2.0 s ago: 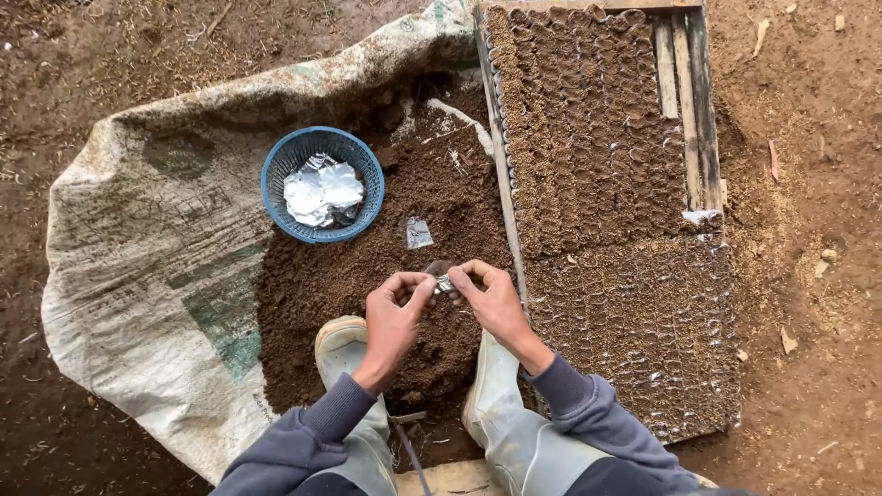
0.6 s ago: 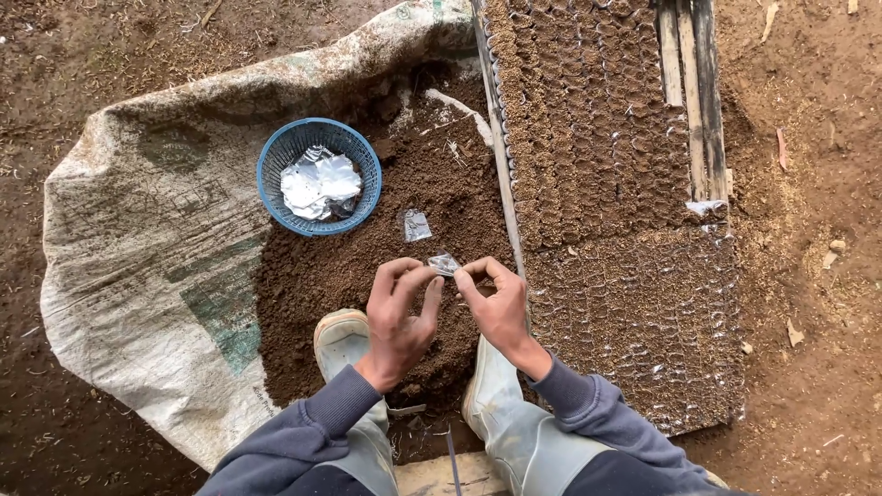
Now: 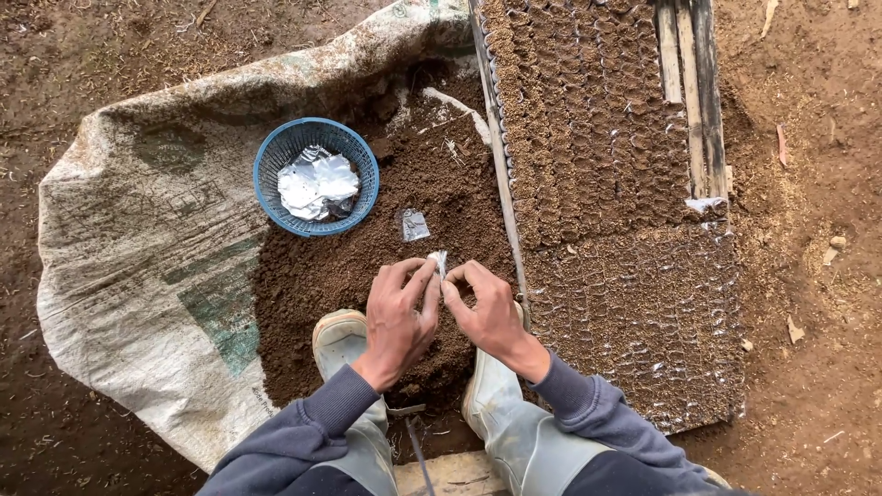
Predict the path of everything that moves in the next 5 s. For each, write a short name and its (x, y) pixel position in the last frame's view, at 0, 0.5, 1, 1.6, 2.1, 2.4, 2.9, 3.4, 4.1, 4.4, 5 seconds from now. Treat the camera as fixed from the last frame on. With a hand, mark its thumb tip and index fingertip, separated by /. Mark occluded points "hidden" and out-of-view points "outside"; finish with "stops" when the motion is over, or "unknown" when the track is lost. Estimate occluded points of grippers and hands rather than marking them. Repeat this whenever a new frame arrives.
small plastic seedling bag: (438, 265) (438, 275) (440, 278) (433, 277) (406, 260) (409, 264) (423, 286) (424, 290) (432, 296) stops
left hand: (432, 279)/(438, 262) (437, 288)/(439, 280) (439, 284)/(435, 268) (425, 286)/(424, 271) (407, 273)/(398, 256) (407, 274)/(400, 259) (419, 290)/(423, 277) (414, 299)/(419, 283) (425, 303)/(432, 293) (430, 296)/(430, 297) (424, 302)/(432, 287)
right hand: (445, 281)/(445, 287) (440, 283)/(441, 291) (447, 271)/(442, 271) (440, 266)/(444, 270) (398, 306)/(407, 258) (440, 287)/(431, 280) (444, 304)/(434, 293) (446, 289)/(432, 274) (435, 300)/(436, 291) (441, 296)/(444, 292) (444, 301)/(440, 281)

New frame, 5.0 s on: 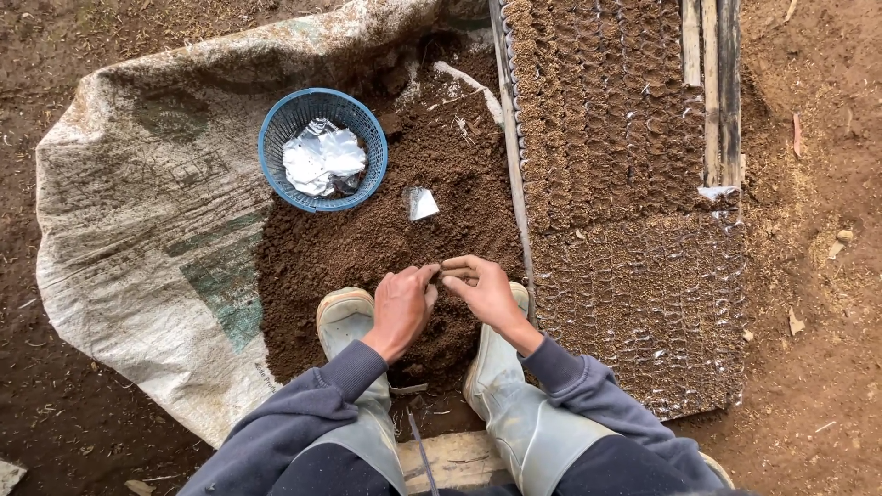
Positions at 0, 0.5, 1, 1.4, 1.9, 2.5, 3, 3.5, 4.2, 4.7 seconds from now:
left hand: (428, 283)/(437, 268) (436, 279)/(440, 277) (428, 283)/(437, 272) (422, 285)/(428, 267) (421, 285)/(429, 267) (422, 287)/(429, 268) (427, 277)/(424, 268) (410, 250)/(435, 259) (408, 248)/(439, 264) (429, 256)/(441, 266)
right hand: (448, 283)/(445, 262) (446, 277)/(451, 277) (443, 282)/(443, 281) (434, 258)/(433, 226) (436, 286)/(438, 277) (447, 282)/(441, 263) (443, 276)/(445, 271) (453, 265)/(451, 257) (439, 282)/(440, 275) (444, 274)/(439, 271)

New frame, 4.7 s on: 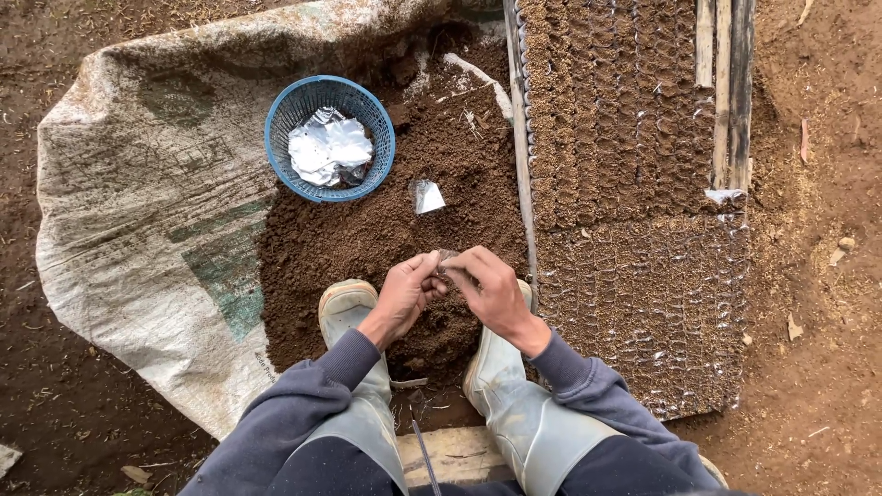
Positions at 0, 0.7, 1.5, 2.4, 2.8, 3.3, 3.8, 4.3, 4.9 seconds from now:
small plastic seedling bag: (445, 263) (439, 273) (440, 270) (445, 278) (436, 276) (425, 271) (417, 262) (422, 262) (436, 269)
left hand: (434, 250)/(445, 260) (427, 246)/(446, 266) (427, 249)/(442, 258) (439, 250)/(459, 264) (427, 247)/(442, 265) (411, 244)/(436, 266) (397, 239)/(424, 257) (404, 239)/(429, 258) (422, 243)/(439, 265)
right hand: (450, 270)/(445, 266) (451, 277)/(452, 266) (443, 280)/(442, 275) (462, 263)/(451, 259) (444, 287)/(443, 283) (446, 285)/(432, 272) (432, 268)/(435, 240) (449, 285)/(451, 266) (465, 274)/(457, 265)

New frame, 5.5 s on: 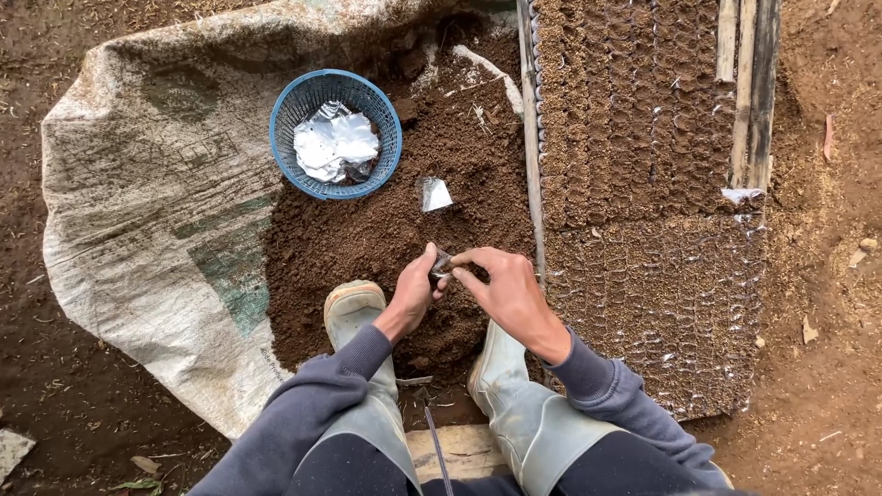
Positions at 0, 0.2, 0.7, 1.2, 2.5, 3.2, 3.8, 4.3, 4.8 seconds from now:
small plastic seedling bag: (441, 266) (441, 266) (439, 267) (442, 269) (444, 270) (446, 265) (408, 248) (413, 253) (428, 263)
left hand: (427, 240)/(446, 262) (429, 241)/(449, 263) (425, 237)/(446, 263) (436, 241)/(444, 263) (433, 240)/(450, 269) (437, 238)/(448, 269) (386, 220)/(409, 240) (393, 227)/(415, 245) (419, 231)/(436, 259)
right hand: (459, 271)/(450, 264) (460, 271)/(450, 265) (467, 276)/(452, 267) (456, 279)/(456, 274) (457, 273)/(447, 261) (456, 270)/(452, 253) (477, 236)/(463, 221) (444, 232)/(442, 214) (466, 259)/(464, 250)

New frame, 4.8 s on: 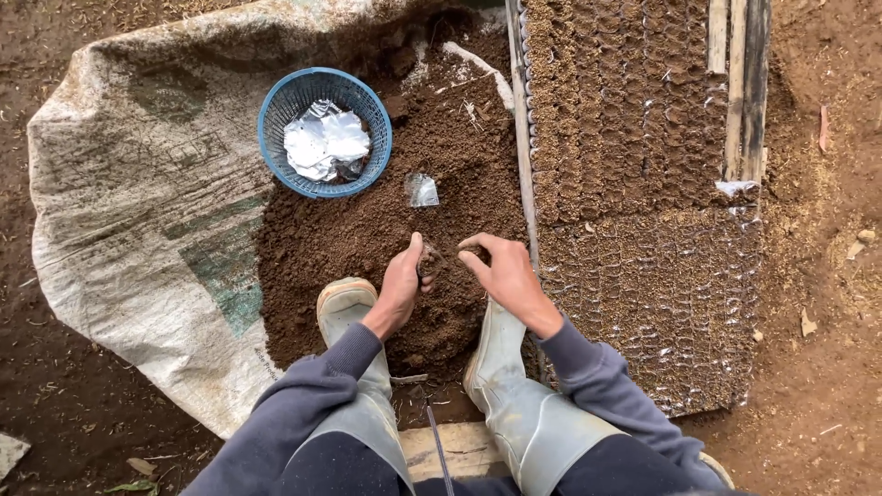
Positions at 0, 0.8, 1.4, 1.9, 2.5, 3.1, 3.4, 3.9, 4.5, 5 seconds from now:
right hand: (463, 257)/(461, 249) (451, 272)/(436, 262) (455, 263)/(445, 252) (443, 274)/(443, 272) (454, 275)/(437, 271) (453, 305)/(453, 263) (465, 285)/(461, 286) (456, 275)/(440, 263) (474, 256)/(456, 250) (464, 273)/(461, 267)

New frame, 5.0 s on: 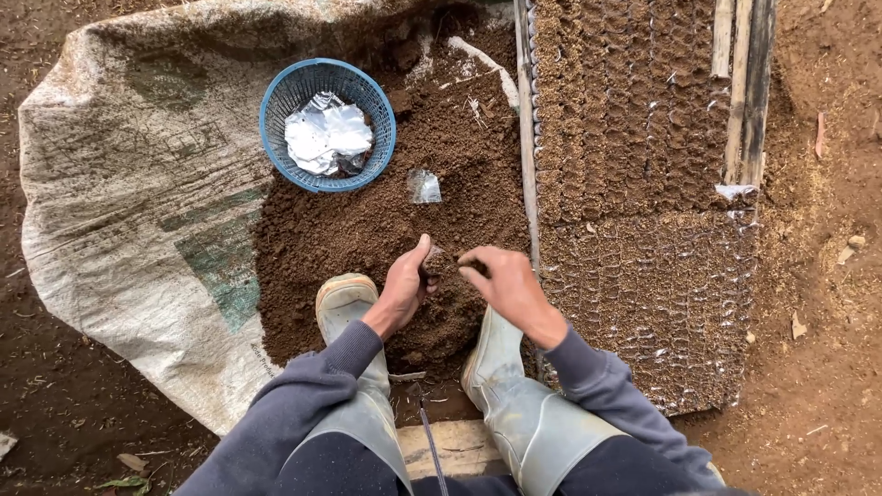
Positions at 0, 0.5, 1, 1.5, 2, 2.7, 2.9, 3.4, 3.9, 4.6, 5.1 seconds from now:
small plastic seedling bag: (431, 262) (438, 264) (447, 259) (458, 253) (455, 264) (455, 267) (457, 266) (465, 268) (459, 264) (463, 261) (500, 328)
left hand: (425, 233)/(428, 257) (430, 233)/(441, 263) (432, 237)/(456, 251) (459, 270)/(463, 244) (455, 270)/(463, 247) (462, 276)/(471, 247) (462, 277)/(471, 247) (468, 277)/(475, 249) (455, 271)/(466, 244) (466, 270)/(470, 239) (484, 346)/(493, 321)
right hand: (464, 272)/(461, 265) (478, 269)/(449, 258) (446, 276)/(460, 239) (474, 263)/(470, 235) (453, 286)/(457, 227) (470, 276)/(464, 269) (468, 278)/(469, 267) (465, 266)/(472, 248) (474, 261)/(468, 245) (458, 285)/(467, 237) (488, 352)/(501, 312)

